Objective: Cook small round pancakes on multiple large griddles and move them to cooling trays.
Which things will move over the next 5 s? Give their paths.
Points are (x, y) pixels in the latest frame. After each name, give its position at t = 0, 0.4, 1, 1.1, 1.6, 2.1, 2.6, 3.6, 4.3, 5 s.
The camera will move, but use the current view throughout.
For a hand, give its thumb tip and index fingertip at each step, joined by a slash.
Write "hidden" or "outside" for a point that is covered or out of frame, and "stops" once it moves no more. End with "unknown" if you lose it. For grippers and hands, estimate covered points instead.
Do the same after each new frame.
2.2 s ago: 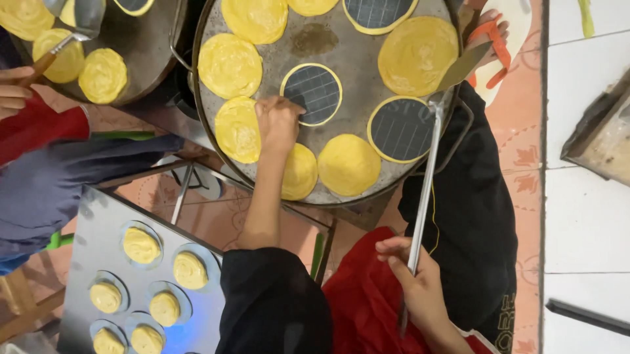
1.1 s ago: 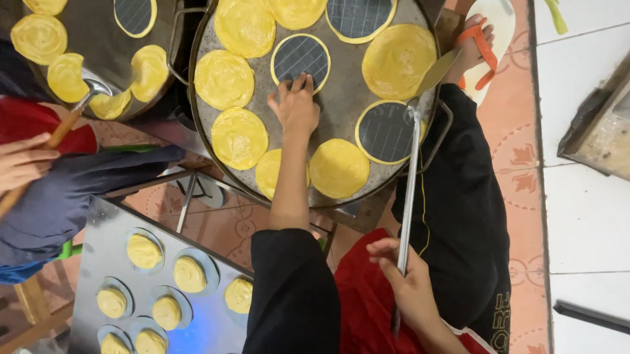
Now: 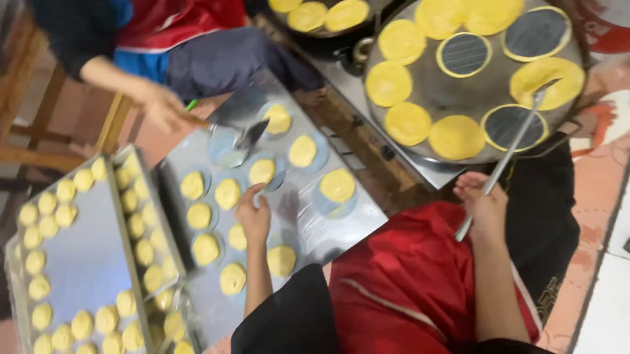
long metal spatula: (509, 155) (499, 152) (494, 148) (497, 146) (482, 136) (502, 120) (498, 122) (513, 157) (514, 174) (522, 181)
round blue plastic sheet: (334, 198) (332, 202) (340, 197) (342, 196) (422, 175) (442, 178) (447, 181) (456, 183) (462, 186) (453, 115)
yellow dough round: (338, 185) (333, 189) (340, 185) (343, 185) (422, 160) (444, 165) (445, 173) (453, 182) (455, 185) (450, 117)
left hand: (258, 198)/(259, 185) (342, 215)/(311, 186) (337, 205)/(311, 178) (332, 201)/(313, 177) (391, 168)/(388, 148) (428, 161)/(421, 150) (450, 183)/(447, 165) (453, 222)/(463, 180) (444, 183)/(446, 172) (429, 121)/(434, 113)
right hand: (467, 188)/(469, 175) (462, 183)/(463, 172) (457, 182)/(459, 169) (459, 181)/(460, 170) (452, 190)/(449, 169) (445, 188)/(455, 169) (444, 194)/(451, 170) (458, 205)/(468, 175) (468, 209)/(474, 179) (473, 208)/(474, 190)

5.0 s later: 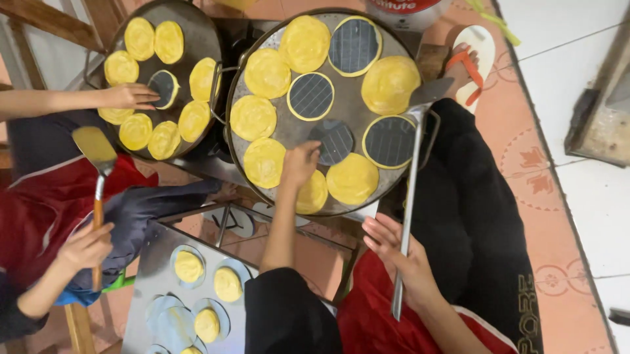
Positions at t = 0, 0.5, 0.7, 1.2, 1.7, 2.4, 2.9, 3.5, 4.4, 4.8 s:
round blue plastic sheet: (331, 142) (317, 144) (320, 147) (315, 151) (313, 154) (313, 153) (312, 144) (311, 145) (310, 143) (313, 140)
yellow dough round: (331, 142) (317, 144) (320, 147) (315, 151) (313, 154) (313, 154) (312, 144) (311, 145) (310, 143) (313, 140)
left hand: (318, 153)/(318, 142) (305, 135)/(303, 127) (316, 120)/(294, 102) (324, 127)/(305, 111) (325, 129)/(308, 113) (325, 129)/(310, 112) (349, 153)/(318, 137) (340, 153)/(319, 136) (311, 151)/(314, 146) (305, 156)/(312, 153)
right hand: (382, 245)/(378, 217) (392, 250)/(386, 225) (388, 254)/(384, 231) (387, 265)/(382, 241) (384, 268)/(379, 243) (386, 261)/(381, 239) (393, 252)/(387, 229) (388, 255)/(383, 230) (390, 249)/(383, 224) (393, 247)/(387, 222)

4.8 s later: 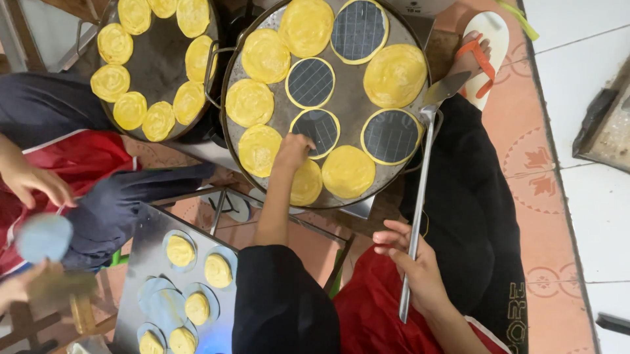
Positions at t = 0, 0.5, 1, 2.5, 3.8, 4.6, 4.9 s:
long metal spatula: (421, 187) (410, 197) (355, 182) (300, 129) (310, 133) (280, 112) (290, 100)
golden swirled pancake: (249, 103) (249, 103) (249, 103) (237, 106) (233, 71) (233, 70) (235, 62)
golden swirled pancake: (266, 56) (266, 56) (266, 56) (266, 56) hidden (246, 63) (249, 55)
left hand: (306, 149)/(313, 146) (277, 165)/(282, 141) (319, 269)/(319, 258) (324, 281)/(323, 281) (319, 278)/(318, 275) (324, 279)/(321, 276) (328, 278)/(326, 275)
right hand: (392, 251)/(387, 224) (387, 242)/(381, 215) (348, 228)/(343, 209) (322, 146)/(324, 137) (347, 153)/(346, 146) (302, 139)/(303, 137) (314, 125)/(318, 113)

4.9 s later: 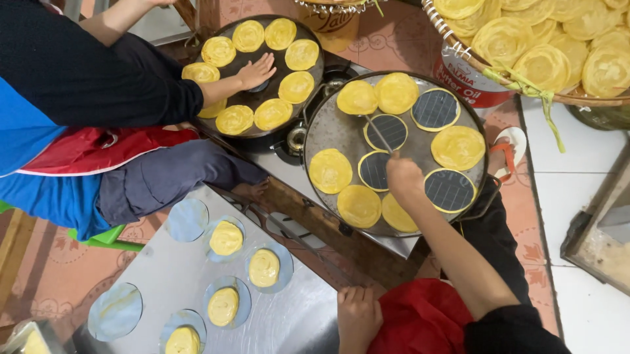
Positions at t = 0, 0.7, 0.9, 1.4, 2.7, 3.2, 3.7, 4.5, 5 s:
long metal spatula: (382, 140) (497, 66) (459, 122) (443, 118) (405, 138) (433, 149) (422, 160) (402, 150) (481, 109)
golden swirled pancake: (397, 92) (397, 92) (397, 92) (390, 93) (344, 130) (353, 139) (354, 138) (344, 108) hidden
right hand: (396, 163)/(399, 157) (513, 96)/(498, 100) (475, 150)/(466, 148) (458, 138)/(458, 140) (426, 159)/(427, 154) (463, 177)/(461, 168) (455, 180)/(450, 173) (433, 173)/(426, 164) (490, 144)/(477, 142)

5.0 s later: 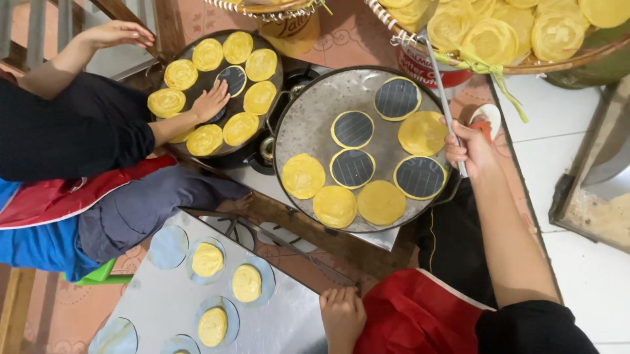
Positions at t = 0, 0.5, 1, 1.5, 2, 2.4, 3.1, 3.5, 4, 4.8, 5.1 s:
long metal spatula: (440, 87) (403, 140) (425, 135) (436, 147) (408, 150) (396, 156) (396, 158) (397, 160) (396, 163) (385, 164) (390, 160)
round blue plastic sheet: (352, 129) (352, 129) (352, 129) (339, 135) (324, 136) (321, 137) (322, 136) (320, 136) (322, 134) (297, 132) (270, 144)
left hand: (355, 297)/(355, 295) (353, 294)/(352, 292) (360, 160)/(361, 157) (351, 150)/(347, 150) (338, 145)/(336, 143) (337, 143)/(333, 142) (337, 144)/(335, 143) (336, 145)/(334, 145) (336, 145)/(332, 144) (287, 137)/(290, 130) (257, 148)/(259, 143)
right hand: (455, 121)/(443, 121) (426, 183)/(414, 177) (446, 194)/(438, 184) (471, 202)/(472, 187) (437, 182)/(436, 170) (427, 184)/(424, 168) (427, 187)/(426, 173) (427, 189)/(426, 176) (424, 190)/(424, 177) (415, 196)/(417, 184) (422, 195)/(423, 185)

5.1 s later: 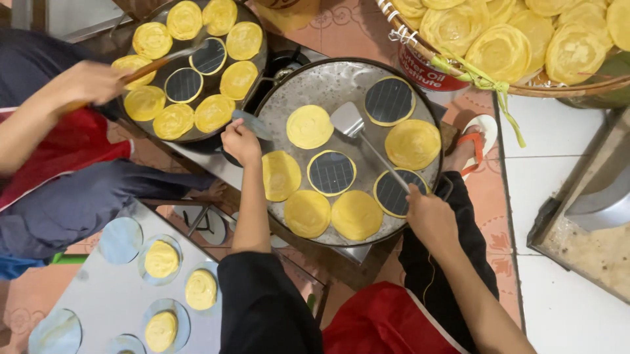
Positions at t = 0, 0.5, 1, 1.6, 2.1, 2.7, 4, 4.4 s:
long metal spatula: (381, 158) (376, 172) (331, 161) (334, 161) (331, 171) (343, 171) (447, 137) (488, 137)
round blue plastic sheet: (253, 125) (271, 275) (290, 315) (278, 322) (260, 329) (255, 327) (274, 315) (274, 315)
round blue plastic sheet: (332, 172) (332, 172) (332, 172) (332, 172) (332, 172) (332, 172) (365, 165) (353, 169)
small yellow pancake: (309, 127) (309, 127) (283, 123) (295, 128) (292, 125) (303, 123) stops
left hand: (239, 129)/(241, 123) (247, 285)/(254, 282) (274, 326)/(278, 321) (264, 334)/(267, 329) (237, 341)/(241, 335) (231, 336)/(234, 333) (360, 159)/(369, 143) (398, 125)/(406, 121)
right hand: (410, 201)/(413, 189) (408, 194)/(411, 193) (374, 197)/(363, 178) (360, 188)/(361, 177) (363, 193)/(361, 185) (365, 185)/(373, 192) (467, 191)/(472, 178) (499, 195)/(508, 180)

